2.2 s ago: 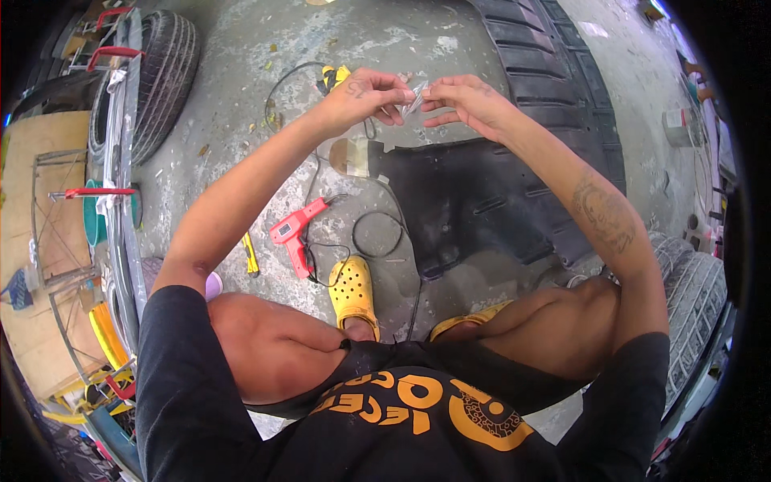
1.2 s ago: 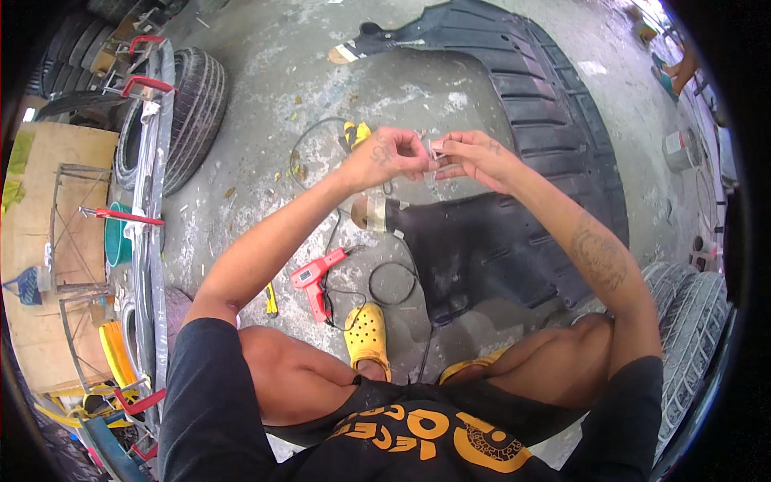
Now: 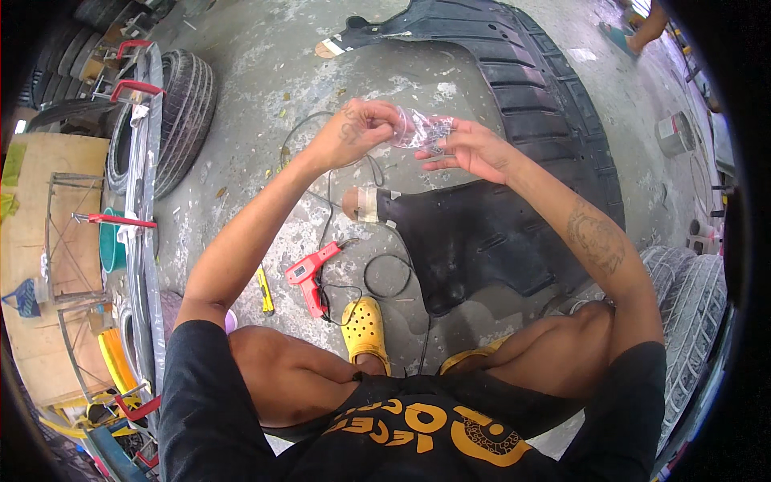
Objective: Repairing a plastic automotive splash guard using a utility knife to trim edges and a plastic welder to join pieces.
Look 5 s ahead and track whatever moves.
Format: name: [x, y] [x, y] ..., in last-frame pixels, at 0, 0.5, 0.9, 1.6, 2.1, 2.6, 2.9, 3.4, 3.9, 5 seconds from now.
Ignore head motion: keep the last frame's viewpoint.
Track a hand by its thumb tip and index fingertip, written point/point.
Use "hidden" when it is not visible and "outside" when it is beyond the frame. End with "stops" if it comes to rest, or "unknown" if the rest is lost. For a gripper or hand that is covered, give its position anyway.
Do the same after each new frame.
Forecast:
small clear bag of staples: [423, 130] [401, 146] [400, 155] [399, 153] [399, 158] [400, 155] [402, 156] [343, 130] [295, 132] [381, 241]
black plastic splash guard: [542, 130] [542, 130] [542, 130] [542, 130] [542, 130] [542, 130] [542, 130] [545, 125] [517, 120] [487, 149]
left hand: [394, 134]/[408, 135] [389, 150]/[397, 145] [387, 155]/[394, 153] [388, 154]/[391, 152] [389, 158]/[395, 153] [390, 137]/[387, 136] [394, 142]/[391, 143] [341, 117]/[342, 121] [295, 115]/[297, 120] [370, 234]/[375, 233]
right hand: [443, 137]/[419, 126] [412, 155]/[394, 139] [406, 166]/[398, 162] [407, 166]/[404, 164] [406, 170]/[398, 166] [410, 168]/[400, 162] [413, 168]/[399, 155] [466, 205]/[466, 175] [429, 174]/[446, 158] [381, 248]/[380, 226]

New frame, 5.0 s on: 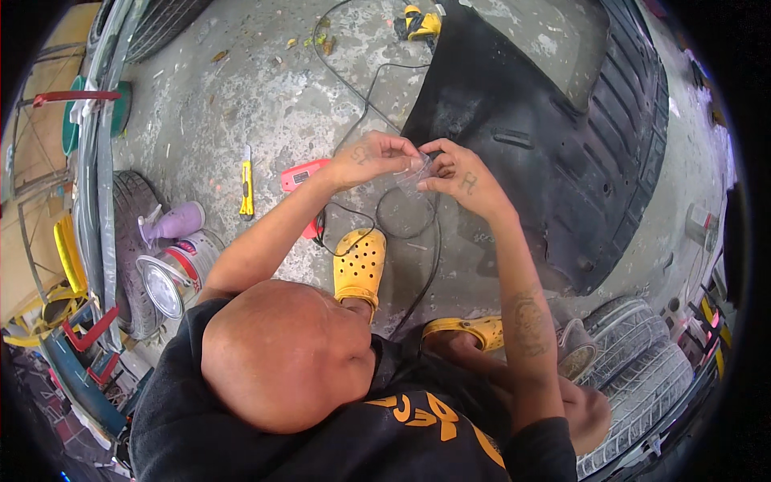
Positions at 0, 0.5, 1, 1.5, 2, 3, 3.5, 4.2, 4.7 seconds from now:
small clear bag of staples: [417, 172] [386, 186] [377, 184] [380, 160] [378, 165] [385, 175] stops
red plastic welder gun: [306, 177] [306, 177] [306, 177] [306, 177] [306, 177] [119, 171] outside [450, 88] [442, 68]
left hand: [414, 165]/[419, 164] [384, 180]/[387, 176] [373, 173]/[373, 173] [372, 156]/[375, 156] [352, 150]/[351, 150] [145, 177]/[140, 157] [339, 82]/[352, 38] [444, 175]/[455, 137] [436, 157]/[447, 120]
right hand: [421, 186]/[426, 157] [397, 196]/[397, 180] [386, 194]/[384, 177] [381, 170]/[382, 151] [383, 156]/[383, 147] [479, 82]/[471, 73] [615, 133]/[600, 116] [647, 177]/[627, 149] [653, 164]/[640, 146]

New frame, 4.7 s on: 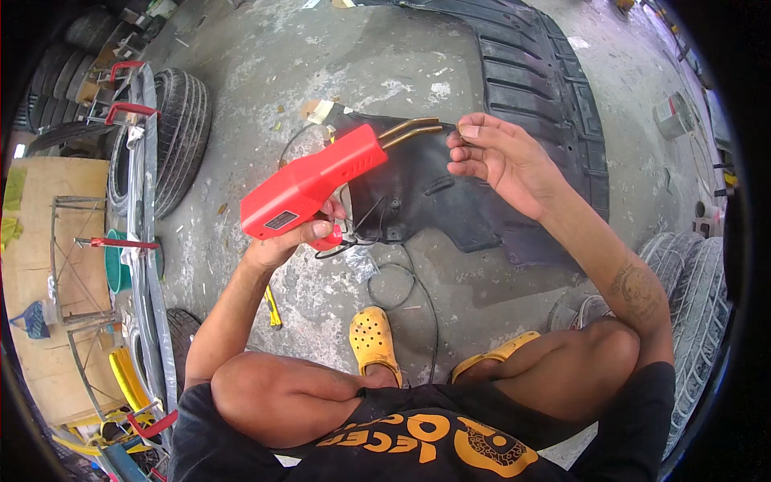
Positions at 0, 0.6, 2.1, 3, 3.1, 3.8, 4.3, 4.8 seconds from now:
metal welding staple: [459, 134] [460, 126] [445, 149] [437, 161] [437, 159] [439, 151] [441, 150] [435, 147]
left hand: [328, 232]/[326, 209] [338, 229]/[334, 211] [315, 236]/[321, 219] [305, 240]/[315, 227] [305, 240]/[315, 226] [308, 240]/[318, 223] [307, 241]/[317, 223] [302, 238]/[310, 220]
right hand: [473, 129]/[460, 127] [478, 123]/[476, 120] [458, 163]/[456, 155] [450, 172]/[445, 161] [450, 168]/[446, 158] [453, 162]/[447, 151] [458, 154]/[454, 151] [457, 159]/[445, 147]

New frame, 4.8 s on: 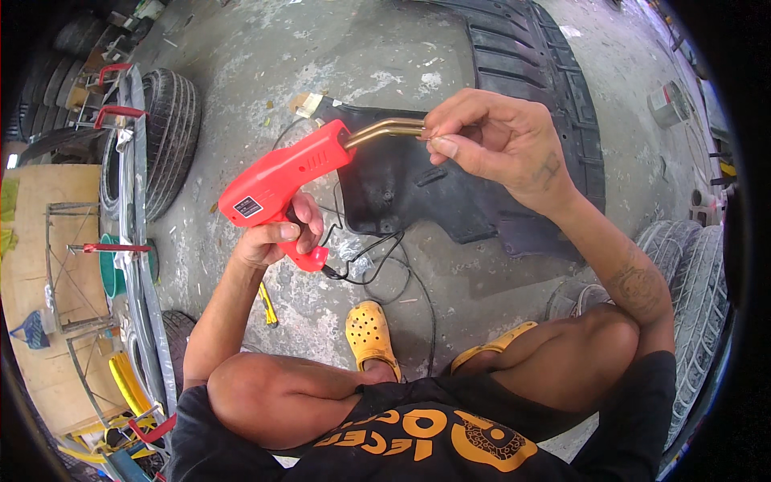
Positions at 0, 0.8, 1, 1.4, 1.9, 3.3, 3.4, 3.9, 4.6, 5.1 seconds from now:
red plastic welder gun: [283, 177] [282, 177] [281, 178] [278, 180] [291, 177] [308, 182] [309, 182] [307, 182] [291, 178] [282, 186]
left hand: [292, 234]/[299, 215] [288, 235]/[296, 217] [287, 235]/[296, 217] [285, 233]/[291, 214] [298, 232]/[308, 218] [302, 235]/[317, 227] [302, 235]/[317, 228] [302, 237]/[317, 228] [298, 232]/[307, 216] [295, 238]/[297, 217]
right hand: [449, 148]/[436, 135] [452, 151]/[433, 136] [442, 149]/[431, 138] [446, 155]/[440, 144] [448, 149]/[443, 136] [461, 145]/[455, 134] [462, 146]/[456, 135] [460, 153]/[469, 146] [461, 148]/[456, 137] [456, 157]/[448, 145]

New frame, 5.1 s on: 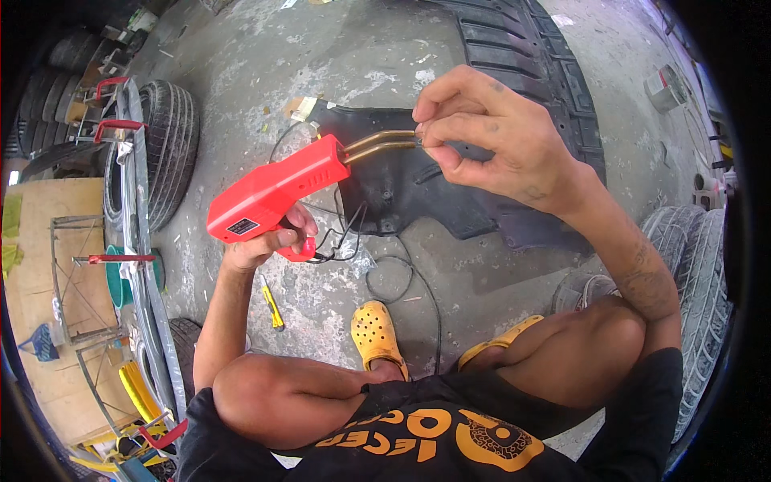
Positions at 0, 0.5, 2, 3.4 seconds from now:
red plastic welder gun: [277, 190] [281, 195] [272, 241] [244, 255]
black plastic splash guard: [545, 94] [545, 94] [506, 110] [461, 137]
left hand: [293, 241]/[294, 220] [301, 242]/[298, 220] [296, 263]/[290, 245] [267, 267]/[261, 257]
right hand: [445, 152]/[435, 140] [447, 152]/[436, 142] [384, 106]/[383, 97] [349, 153]/[359, 143]

